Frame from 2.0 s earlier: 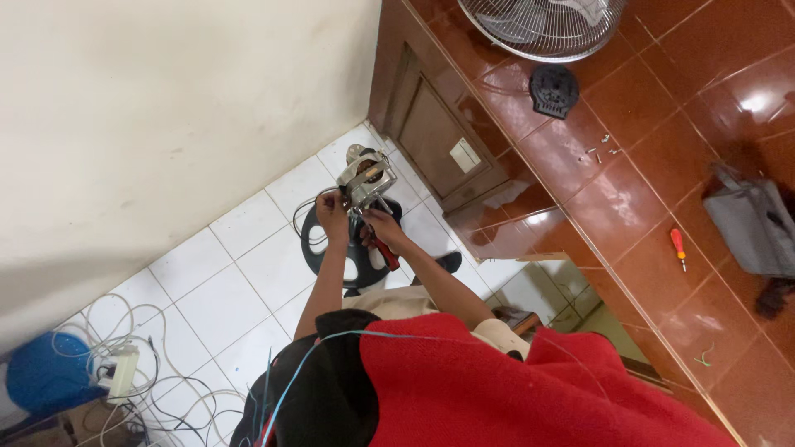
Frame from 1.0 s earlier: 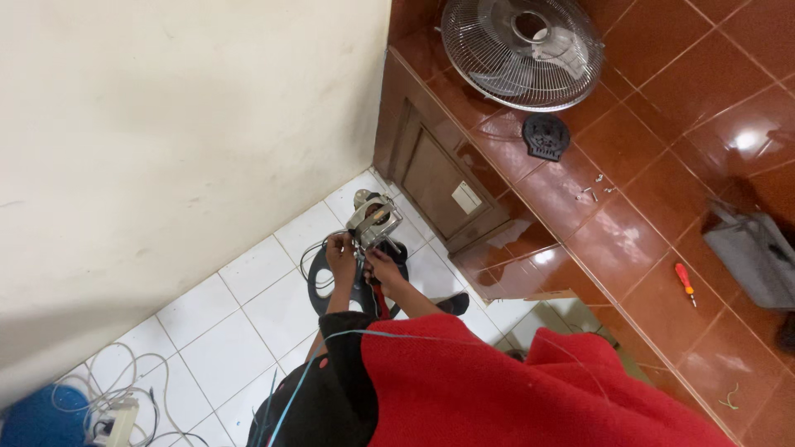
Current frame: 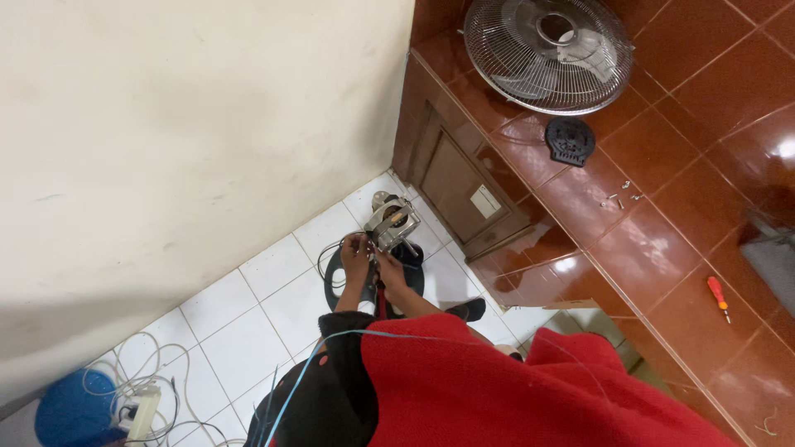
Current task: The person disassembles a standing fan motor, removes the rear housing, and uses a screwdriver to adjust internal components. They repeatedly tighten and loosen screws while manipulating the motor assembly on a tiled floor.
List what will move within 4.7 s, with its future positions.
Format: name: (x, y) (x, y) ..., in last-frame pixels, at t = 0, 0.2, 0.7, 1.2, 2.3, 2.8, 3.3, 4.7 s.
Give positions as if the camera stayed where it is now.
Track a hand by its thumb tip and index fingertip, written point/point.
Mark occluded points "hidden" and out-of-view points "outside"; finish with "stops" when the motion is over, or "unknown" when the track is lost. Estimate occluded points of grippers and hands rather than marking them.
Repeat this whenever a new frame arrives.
red and black screwdriver: (380, 291) (383, 288) (384, 281) (386, 289) (396, 297) (405, 301) (415, 303) (601, 228)
left hand: (365, 233)/(365, 235) (366, 233)/(365, 235) (367, 231)/(367, 235) (367, 236)/(368, 239) (379, 248)/(384, 250) (384, 254)/(387, 256) (400, 267)/(405, 271) (603, 202)/(595, 204)
right hand: (376, 249)/(371, 252) (379, 252)/(375, 252) (381, 246)/(376, 251) (381, 249)/(378, 257) (386, 257)/(381, 256) (390, 263)/(386, 267) (412, 264)/(407, 276) (603, 217)/(594, 222)

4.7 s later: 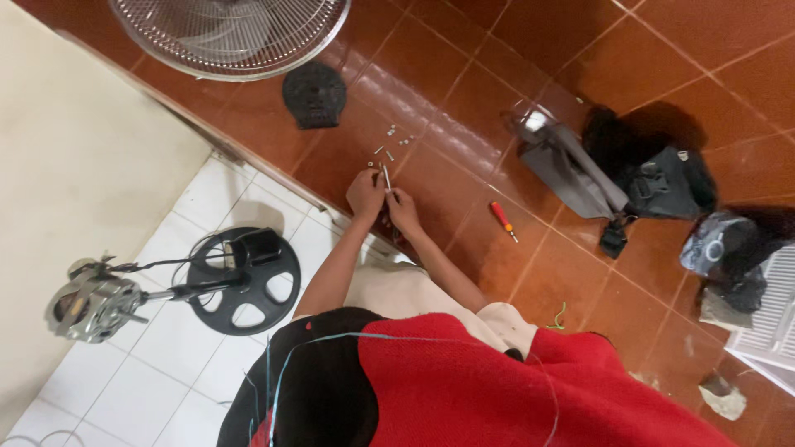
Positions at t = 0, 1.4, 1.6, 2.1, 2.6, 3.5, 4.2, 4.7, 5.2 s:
red and black screwdriver: (391, 202) (389, 206) (372, 216) (270, 323) (235, 355) (217, 335) (218, 322) (221, 328) (222, 321)
standing fan with exposed metal motor: (94, 308) (94, 308) (94, 308) (94, 308) (94, 308) (114, 353) (142, 326) (146, 327) (141, 320)
small metal nut: (370, 164) (360, 194) stops
left hand: (383, 173)/(379, 175) (356, 196)/(351, 184) (336, 216)/(335, 211) (249, 313)/(247, 309) (160, 389)/(154, 388) (108, 364)/(69, 361) (213, 322)/(218, 318) stops
right hand: (388, 190)/(383, 196) (380, 190)/(380, 196) (358, 215)/(360, 209) (271, 329)/(247, 308) (226, 365)/(216, 340) (214, 347)/(203, 335) (196, 322)/(206, 324) (171, 305)/(175, 305) (174, 297)/(169, 295)

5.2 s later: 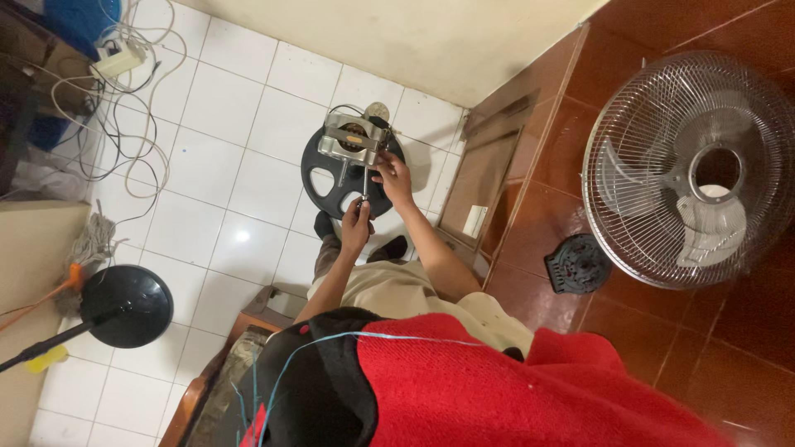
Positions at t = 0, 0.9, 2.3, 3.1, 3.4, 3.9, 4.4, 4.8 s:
red and black screwdriver: (364, 206) (366, 226) (347, 246) (335, 256) (334, 245) (320, 268) (318, 262) (328, 250)
standing fan with exposed metal motor: (352, 139) (362, 140) (328, 149) (302, 231) stops
left hand: (365, 203)/(367, 198) (355, 221)/(356, 216) (329, 160)/(340, 176) (316, 242)/(324, 256) (311, 241)/(315, 257) (307, 237)/(312, 239) (327, 232)/(336, 239) (331, 232)/(345, 237)
right hand: (378, 158)/(376, 149) (382, 197)/(372, 200) (351, 228)/(342, 227) (343, 248)/(330, 243) (344, 236)/(333, 234) (330, 255)/(320, 247) (317, 258)/(327, 244) (324, 256)/(331, 240)

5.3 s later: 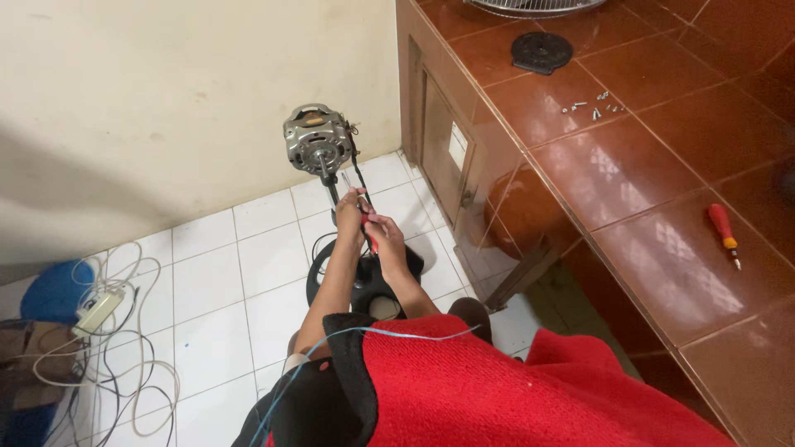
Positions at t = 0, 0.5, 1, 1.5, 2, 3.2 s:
left hand: (351, 188)/(364, 191) (359, 185)/(371, 187) (344, 160)/(288, 150) (333, 162)/(278, 125) (338, 160)/(286, 124) (334, 163)/(286, 129)
right hand: (369, 226)/(370, 218) (363, 220)/(365, 211) (364, 217)/(363, 207) (362, 215)/(361, 204) (361, 218)/(361, 209) (370, 206)/(361, 210)

